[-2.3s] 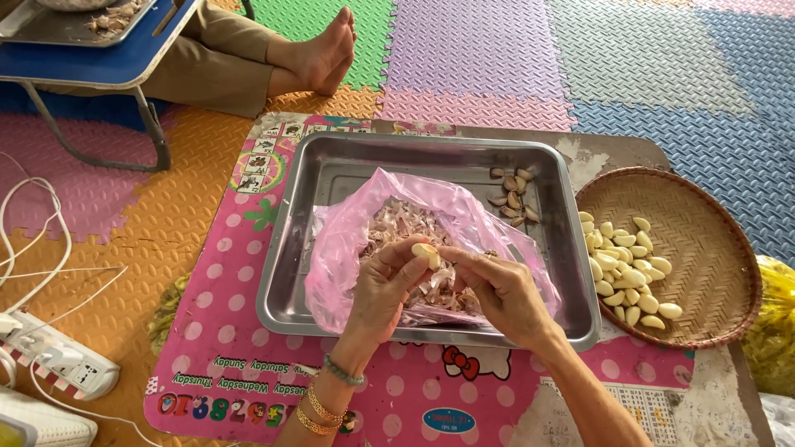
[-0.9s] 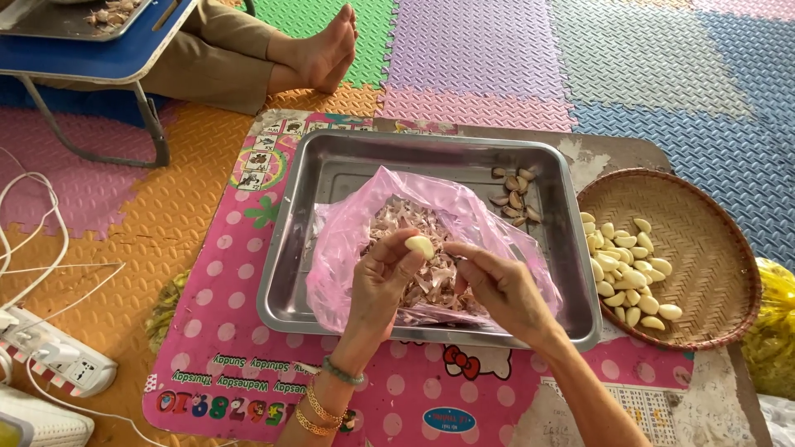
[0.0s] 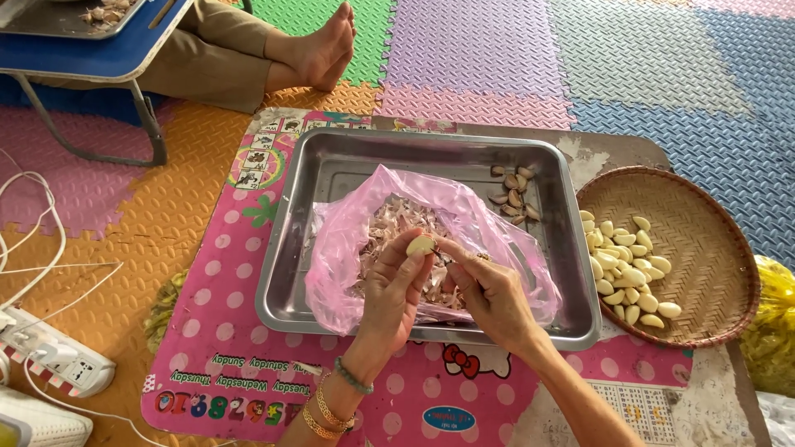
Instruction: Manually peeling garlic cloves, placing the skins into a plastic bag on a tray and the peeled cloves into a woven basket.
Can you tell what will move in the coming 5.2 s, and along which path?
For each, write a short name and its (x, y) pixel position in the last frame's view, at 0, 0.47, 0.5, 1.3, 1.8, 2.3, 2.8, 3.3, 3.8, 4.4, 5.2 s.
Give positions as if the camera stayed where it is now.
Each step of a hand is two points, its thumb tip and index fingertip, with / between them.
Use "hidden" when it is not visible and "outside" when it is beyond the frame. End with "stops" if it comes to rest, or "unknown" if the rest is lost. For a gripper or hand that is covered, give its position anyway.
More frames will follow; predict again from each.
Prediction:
pale garlic clove: (420, 245) (424, 247) (424, 247) (430, 253) (432, 256) (434, 257) (422, 247) (426, 252) (434, 260) (424, 255) (419, 250)
small paring knife: hidden hidden hidden (451, 258) (453, 258) (451, 256) (447, 255) (454, 254) (465, 242) (462, 244) hidden
left hand: (418, 255)/(419, 234) (420, 257)/(422, 238) (420, 257)/(422, 238) (427, 260)/(426, 241) (430, 262)/(428, 244) (436, 266)/(432, 245) (413, 253)/(419, 236) (413, 253)/(423, 237) (422, 260)/(430, 238) (415, 258)/(419, 234) (416, 257)/(412, 240)
right hand: (453, 269)/(437, 241) (456, 271)/(440, 241) (455, 271)/(440, 241) (459, 266)/(443, 247) (461, 265)/(443, 249) (463, 264)/(445, 248) (465, 264)/(446, 249) (470, 261)/(453, 245) (483, 248)/(469, 232) (476, 257)/(459, 234) (452, 275)/(436, 251)

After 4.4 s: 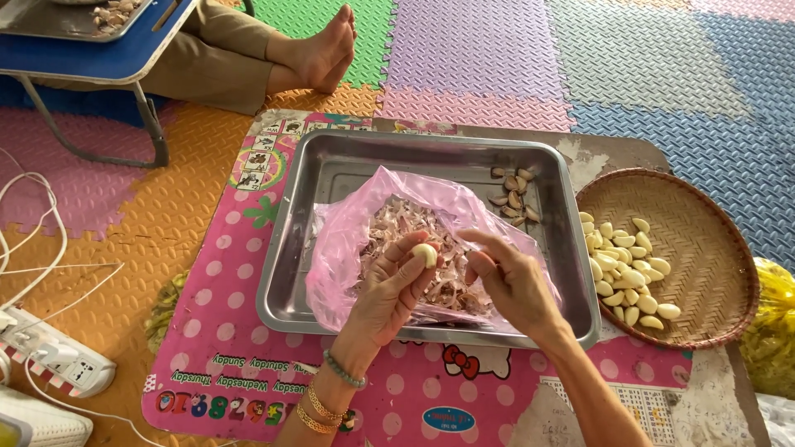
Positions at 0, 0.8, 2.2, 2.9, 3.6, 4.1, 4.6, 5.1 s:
pale garlic clove: (425, 255) (420, 249) (424, 252) (424, 258) (420, 256) (421, 257) (424, 261) (438, 268)
left hand: (416, 257)/(419, 234) (416, 257)/(413, 240) (420, 257)/(420, 239) (417, 261)/(424, 242) (414, 258)/(419, 241) (415, 257)/(420, 241) (418, 261)/(424, 242) (431, 271)/(437, 247)
right hand: (476, 257)/(459, 234) (453, 274)/(437, 251) (460, 268)/(443, 247) (469, 265)/(450, 242) (466, 271)/(447, 245) (467, 271)/(445, 251) (469, 267)/(449, 252) (487, 256)/(467, 239)

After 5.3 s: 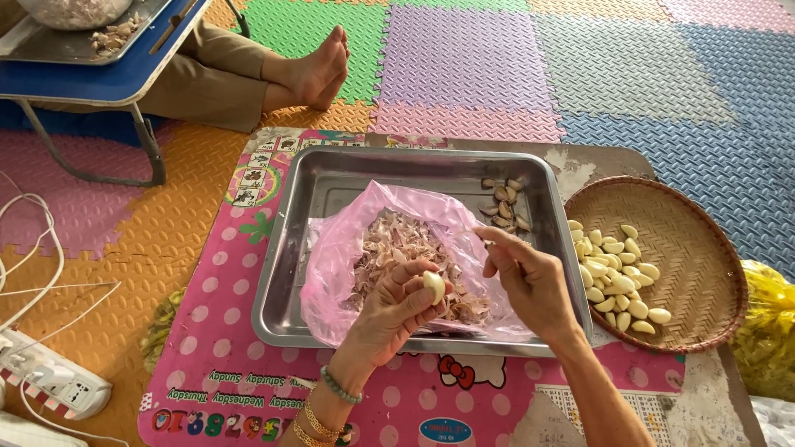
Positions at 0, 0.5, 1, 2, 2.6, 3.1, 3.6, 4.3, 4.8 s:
pale garlic clove: (434, 286) (417, 264) (414, 261) (421, 269) (420, 268) (431, 254) (451, 234) (447, 245) (444, 258)
small paring knife: hidden hidden hidden (460, 261) (464, 257) (471, 254) (496, 247) (470, 260) (464, 266)
left hand: (428, 288)/(432, 264) (403, 264)/(409, 254) (396, 266)/(407, 255) (406, 267)/(415, 254) (407, 265)/(415, 251) (418, 247)/(427, 231) (431, 232)/(443, 208) (450, 263)/(447, 228) (456, 275)/(448, 241)
right hand: (496, 252)/(477, 234) (455, 277)/(435, 257) (445, 288)/(425, 262) (471, 270)/(451, 250) (477, 268)/(456, 251) (484, 264)/(466, 245) (510, 256)/(487, 240) (481, 271)/(461, 246) (477, 279)/(457, 254)

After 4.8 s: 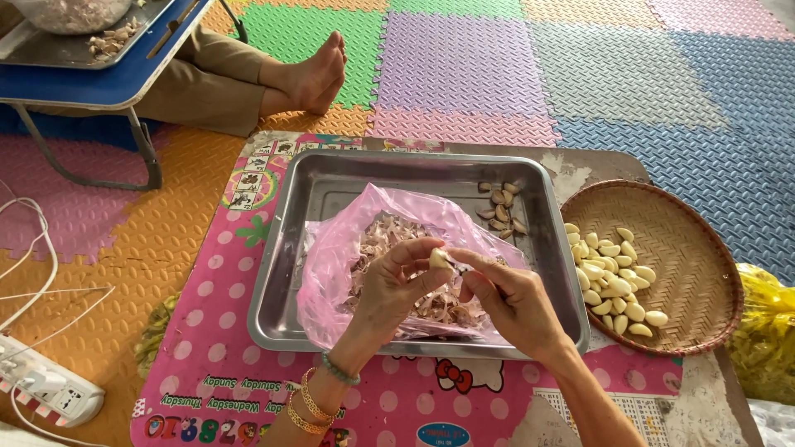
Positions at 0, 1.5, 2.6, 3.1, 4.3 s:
pale garlic clove: (439, 260) (437, 262) (436, 265) (426, 262) (421, 267)
left hand: (450, 276)/(442, 243) (447, 282)/(438, 251) (446, 280)/(438, 248) (433, 270)/(430, 250) (421, 271)/(421, 253)
right hand: (471, 280)/(452, 255) (474, 277)/(452, 254) (475, 273)/(454, 254) (466, 264)/(452, 250) (468, 288)/(461, 277)

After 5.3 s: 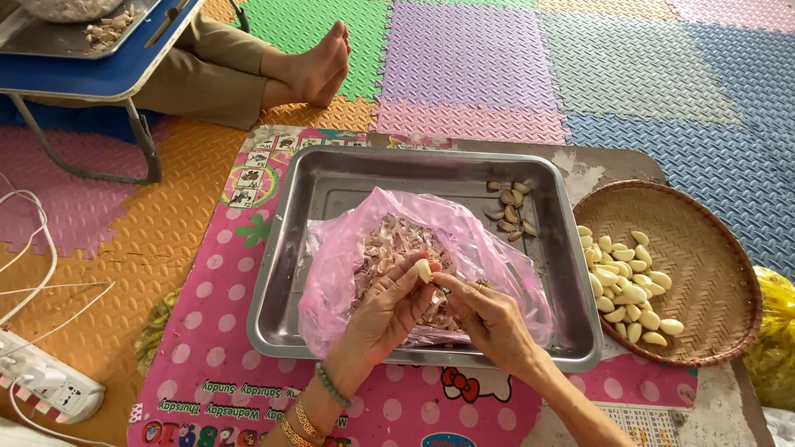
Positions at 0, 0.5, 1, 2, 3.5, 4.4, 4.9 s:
left hand: (412, 272)/(424, 253) (410, 271)/(423, 254) (418, 277)/(431, 255) (424, 279)/(429, 255) (434, 287)/(429, 260) (444, 294)/(429, 264) (443, 292)/(430, 263)
right hand: (453, 313)/(440, 275) (452, 307)/(434, 275) (476, 281)/(456, 257) (488, 281)/(465, 256) (470, 294)/(447, 275) stops

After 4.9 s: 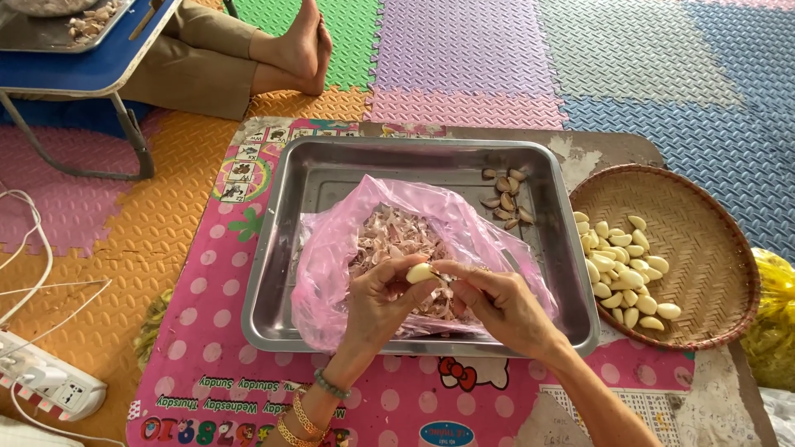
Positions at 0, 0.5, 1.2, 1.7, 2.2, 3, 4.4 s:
small paring knife: (443, 277) (448, 274) (443, 277) (450, 273) (446, 277) (465, 263) (450, 273)
right hand: (459, 290)/(436, 265) (463, 283)/(439, 266) (458, 288)/(435, 265) (467, 281)/(440, 265) (460, 288)/(438, 263) (476, 274)/(454, 254) (461, 281)/(438, 263)

